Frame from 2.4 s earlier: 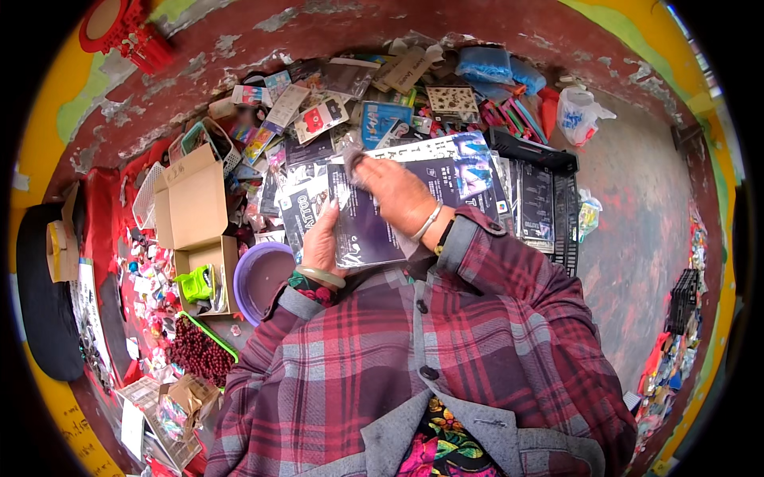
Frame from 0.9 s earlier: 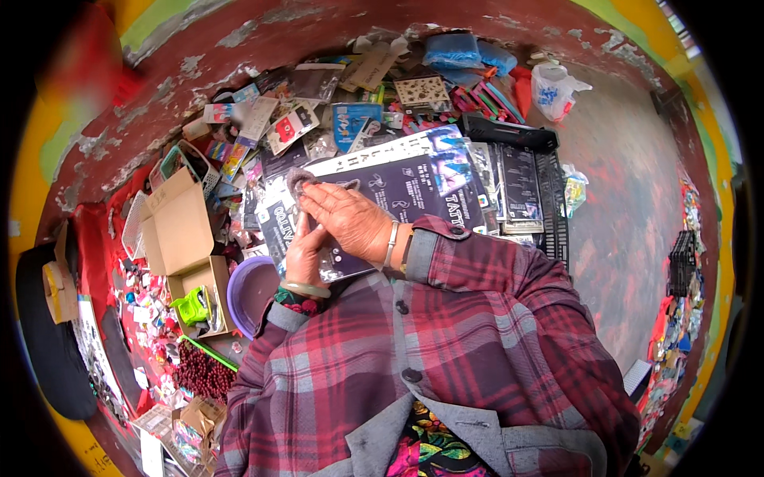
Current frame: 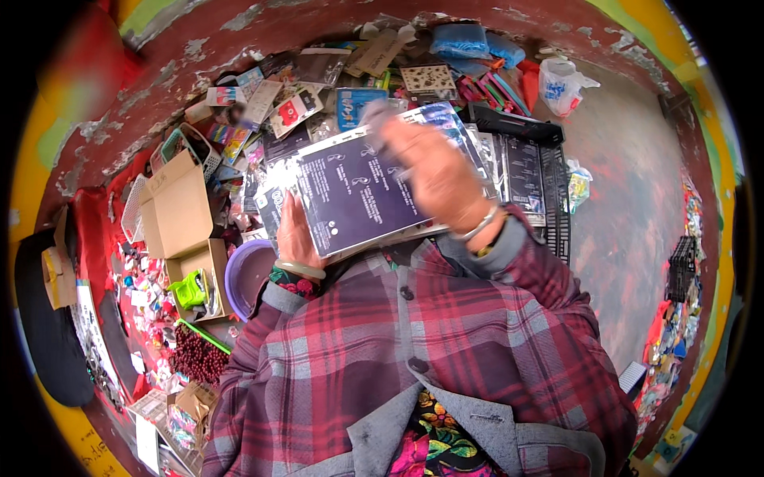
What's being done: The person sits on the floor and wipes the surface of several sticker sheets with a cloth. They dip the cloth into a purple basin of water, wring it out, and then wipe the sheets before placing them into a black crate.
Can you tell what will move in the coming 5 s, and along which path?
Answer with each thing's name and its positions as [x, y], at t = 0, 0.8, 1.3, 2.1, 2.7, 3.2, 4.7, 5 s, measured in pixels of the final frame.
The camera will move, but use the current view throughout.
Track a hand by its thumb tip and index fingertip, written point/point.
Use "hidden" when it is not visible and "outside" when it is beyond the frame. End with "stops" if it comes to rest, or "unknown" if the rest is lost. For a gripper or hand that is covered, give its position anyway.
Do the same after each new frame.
grey cloth: [377, 117] [416, 168] [529, 164] [548, 200] [557, 220] [542, 227] [528, 220] [533, 202]
purple-backed tattoo sheet with small black designs: [376, 185] [376, 183] [386, 183] [411, 190] [552, 148] [551, 193] [533, 182] [540, 166]
black-backed butterfly tattoo sheet: [280, 205] [280, 205] [280, 205] [325, 193] [357, 185] [362, 189] [350, 195] [349, 195]
left hand: [290, 192]/[320, 181] [315, 198]/[322, 180] [311, 201]/[316, 186] [297, 193]/[322, 183] [293, 197]/[318, 178] [292, 199]/[313, 180] [288, 202]/[308, 184] [288, 202]/[305, 187]
right hand: [413, 162]/[387, 133] [436, 207]/[417, 190] [544, 153]/[535, 144] [509, 184]/[495, 163] [579, 187]/[577, 177] [561, 203]/[560, 203] [544, 212]/[539, 209] [551, 197]/[546, 197]

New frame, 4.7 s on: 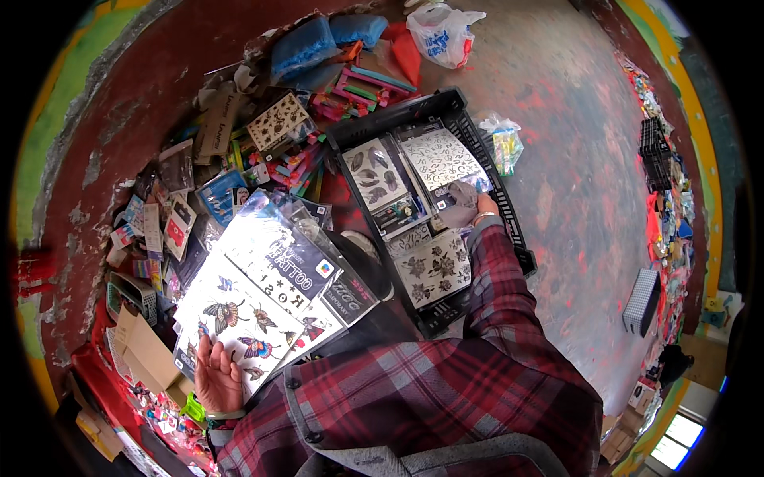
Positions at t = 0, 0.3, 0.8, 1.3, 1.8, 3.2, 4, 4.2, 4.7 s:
grey cloth: [460, 204] [455, 188] [456, 198] [469, 207] [376, 261] [228, 370] [206, 358] [223, 375] [228, 309]
purple-backed tattoo sheet with small black designs: [444, 167] [440, 151] [425, 163] stops
black-backed butterfly tattoo sheet: [236, 328] [237, 328] [234, 329] [233, 331] [240, 331] [259, 329] [263, 331] [260, 336] [279, 324]
stack of tattoo sticker sheets: [292, 284] [292, 284] [292, 284] [292, 284] [289, 268] [263, 241] stops
left hand: [195, 363]/[201, 336] [195, 363]/[202, 337] [196, 365]/[202, 339] [194, 379]/[209, 361] [194, 377]/[189, 363] [187, 346]/[212, 326] [190, 346]/[213, 325] [186, 350]/[214, 334] [227, 343]/[222, 320]
right hand: [475, 187]/[468, 186] [473, 173]/[468, 174] [468, 193]/[469, 191] [474, 167]/[464, 173] [326, 235]/[335, 221] [264, 380]/[226, 367] [233, 367]/[207, 358] [260, 385]/[232, 385] [257, 329]/[233, 312]

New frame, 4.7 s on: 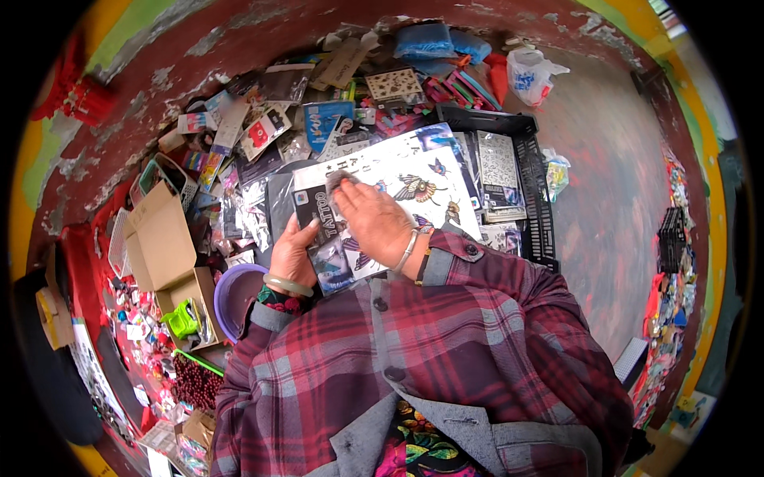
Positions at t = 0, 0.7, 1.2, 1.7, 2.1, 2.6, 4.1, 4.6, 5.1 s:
grey cloth: [337, 186] [473, 136] [326, 223] [467, 142] [284, 252] [425, 166] [515, 180] [516, 150] [292, 206]
black-backed butterfly tattoo sheet: [388, 212] [368, 195] [366, 185] [367, 188] [365, 184] [360, 191] [391, 177] [374, 198] [377, 195]
left hand: [316, 219]/[317, 199] [295, 220]/[294, 200] [294, 217]/[292, 201] [295, 214]/[294, 196] [287, 220]/[296, 219] [295, 216]/[296, 198] [310, 257]/[321, 245] [290, 229]/[271, 192] [267, 209]/[300, 188]
right hand: [355, 216]/[340, 191] [482, 151]/[484, 123] [359, 251]/[333, 238] [472, 157]/[466, 139] [325, 280]/[300, 266] [445, 195]/[431, 177] [540, 172]/[532, 153] [540, 144]/[532, 118] [320, 235]/[297, 213]

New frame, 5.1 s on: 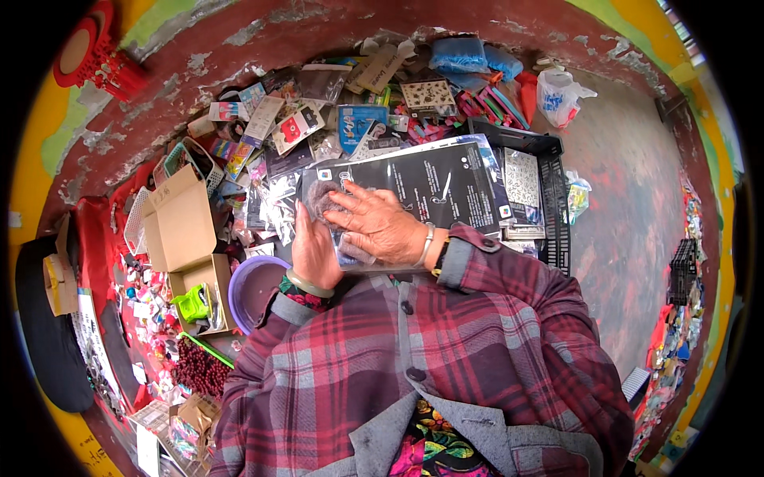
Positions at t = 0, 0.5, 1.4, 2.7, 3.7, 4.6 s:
grey cloth: [325, 203] [386, 171] [463, 149] [463, 170] [472, 200] [389, 174]
black-backed butterfly tattoo sheet: [408, 200] [409, 201] [406, 210] [406, 208] [403, 207] [393, 224]
left hand: [299, 203]/[333, 186] [351, 229]/[344, 192] [352, 236]/[346, 194] [352, 233]/[348, 197] [347, 234]/[344, 197] [289, 221]/[327, 180]
right hand: [350, 234]/[329, 210] [389, 184]/[383, 169] [465, 173]/[460, 156] [469, 205]/[460, 184] [489, 233]/[474, 214] [415, 161]/[390, 132]

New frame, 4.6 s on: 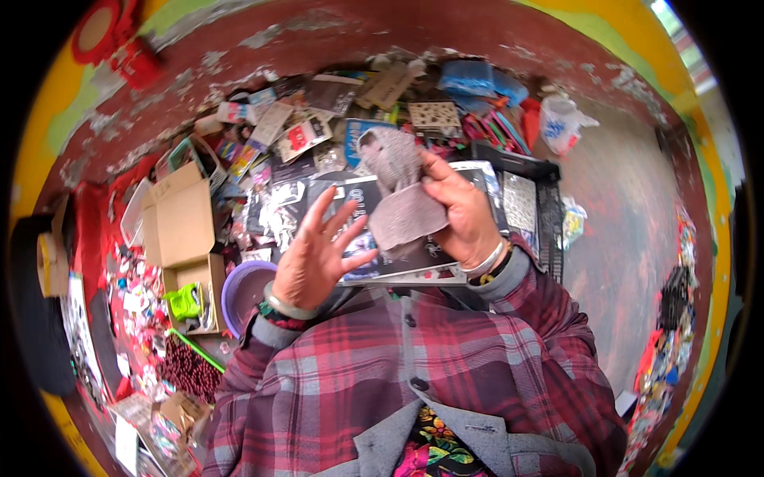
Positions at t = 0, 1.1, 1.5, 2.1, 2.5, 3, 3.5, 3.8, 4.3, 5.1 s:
grey cloth: [400, 191] [276, 300] [286, 299] [270, 313] [268, 316] [270, 319] [267, 321] [266, 323] [263, 320] [260, 298]
black-backed butterfly tattoo sheet: [400, 238] [416, 220] [413, 219] [411, 222] [409, 222] [410, 223] [418, 219] stops
stack of tattoo sticker sheets: [412, 277] [439, 260] [440, 259] [455, 260] [458, 266] [460, 265] [469, 264] [469, 266] [469, 264] [463, 266]
left hand: [302, 226]/[338, 191] [277, 304]/[256, 303] [295, 302]/[286, 305] [252, 306]/[261, 305] [259, 308]/[260, 307] [264, 311]/[262, 309] [261, 311]/[259, 311] [243, 304]/[254, 309] [246, 310]/[251, 311] [254, 304]/[250, 300]
right hand: [426, 180]/[404, 150] [435, 204]/[428, 192] [434, 205]/[426, 198] [435, 204]/[425, 193] [443, 202]/[433, 192] [448, 199]/[438, 191] [456, 194]/[447, 187] [456, 196]/[449, 187] [454, 195]/[447, 187] [453, 197]/[444, 191]

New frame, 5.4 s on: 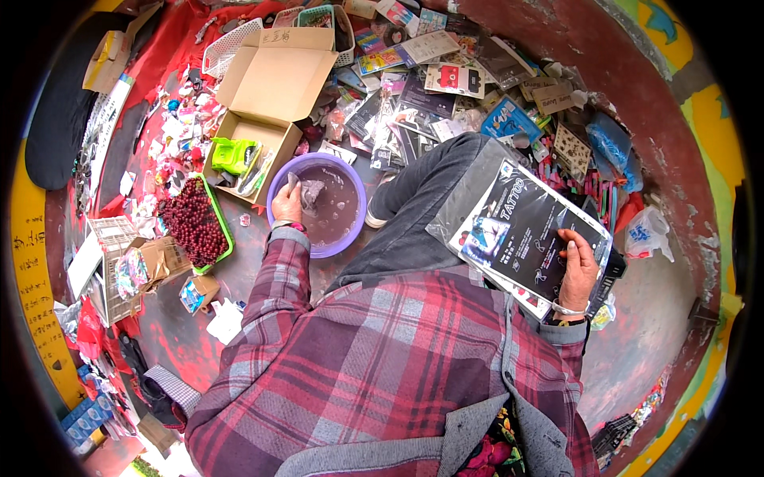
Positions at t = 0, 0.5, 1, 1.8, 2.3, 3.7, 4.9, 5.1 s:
grey cloth: [306, 191] [314, 196] [328, 202] [311, 213] [302, 217] [301, 205] [297, 196] [296, 205]
left hand: [297, 183]/[296, 183] [295, 195]/[288, 192] [344, 222]/[336, 200] [305, 198]/[308, 200] [295, 206]/[299, 204] [291, 185]/[296, 196] [293, 182]/[290, 176] [291, 180]/[292, 188]

